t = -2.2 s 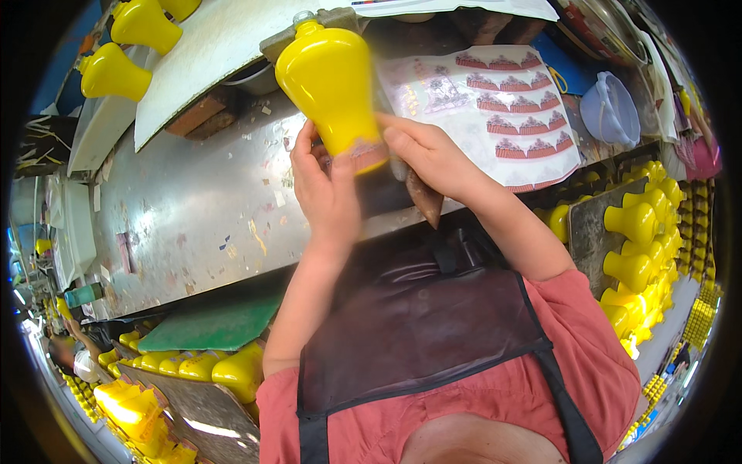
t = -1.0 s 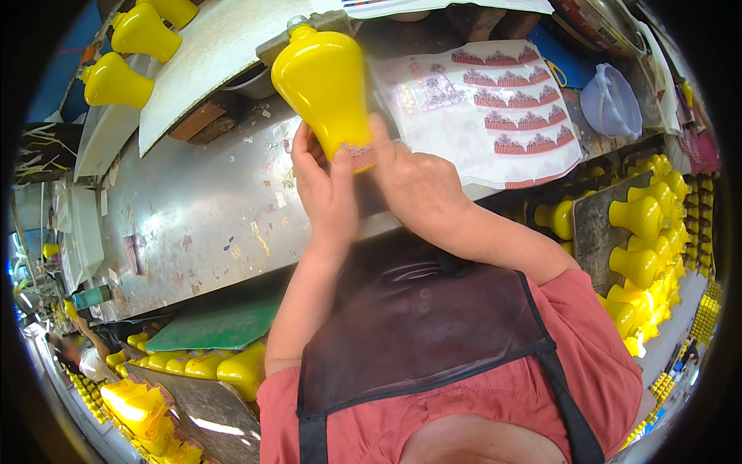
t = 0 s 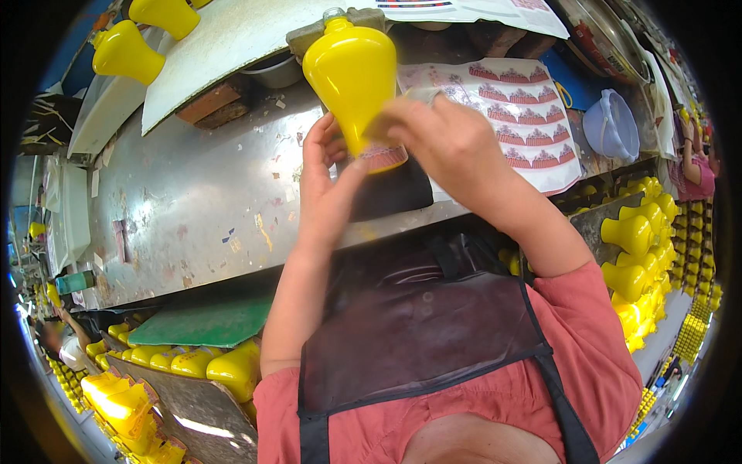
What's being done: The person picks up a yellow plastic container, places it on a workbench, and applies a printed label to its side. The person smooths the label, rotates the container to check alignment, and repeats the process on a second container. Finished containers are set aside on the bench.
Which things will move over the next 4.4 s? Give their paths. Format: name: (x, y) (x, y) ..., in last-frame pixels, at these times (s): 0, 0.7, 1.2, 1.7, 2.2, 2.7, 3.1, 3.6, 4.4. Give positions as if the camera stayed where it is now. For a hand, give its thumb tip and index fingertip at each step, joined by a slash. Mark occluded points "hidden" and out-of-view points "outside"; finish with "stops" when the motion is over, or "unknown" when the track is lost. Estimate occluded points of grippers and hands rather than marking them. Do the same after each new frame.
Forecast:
flat brown scraper card: (387, 128) (448, 189) (424, 197) (440, 198) (427, 206) (430, 204) (433, 202) stops
left hand: (363, 162)/(331, 113) (367, 160)/(339, 114) (361, 165)/(333, 122) (370, 155)/(334, 126) (379, 154)/(335, 124) (383, 166)/(347, 113) (377, 163)/(339, 111) (356, 166)/(324, 118) (361, 157)/(325, 109)
right hand: (401, 136)/(392, 118) (426, 158)/(424, 130) (410, 169)/(402, 155) (410, 140)/(413, 144) (398, 151)/(405, 157) (427, 180)/(393, 142) (439, 182)/(414, 132) (393, 145)/(389, 117) (382, 156)/(380, 118)

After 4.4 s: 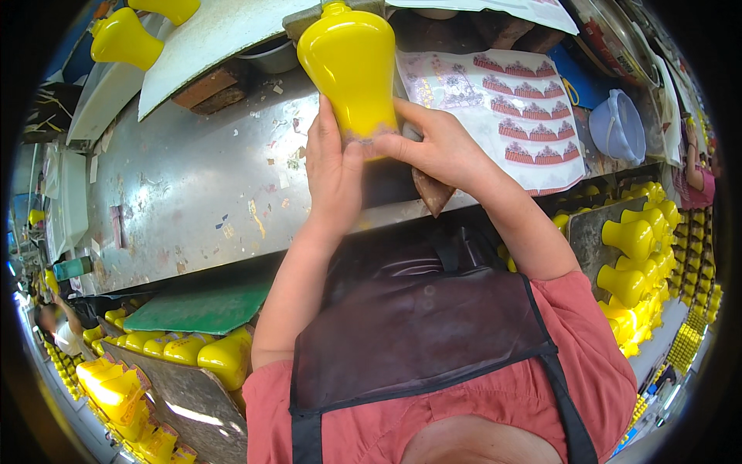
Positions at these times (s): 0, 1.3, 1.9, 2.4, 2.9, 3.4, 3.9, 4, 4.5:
flat brown scraper card: (432, 190) (429, 190) (443, 178) (437, 187) (376, 109) (350, 115) (406, 123) (416, 121) (402, 167)
left hand: (357, 144)/(322, 95) (356, 140)/(323, 97) (360, 144)/(324, 95) (376, 149)/(326, 93) (383, 151)/(327, 98) (383, 156)/(329, 101) (376, 155)/(327, 99) (375, 157)/(326, 98) (364, 151)/(351, 92)
right hand: (379, 144)/(379, 105) (378, 138)/(380, 103) (389, 132)/(380, 106) (388, 136)/(378, 101) (396, 119)/(392, 98) (378, 134)/(351, 119) (414, 128)/(416, 103) (411, 130)/(415, 105) (410, 153)/(410, 133)

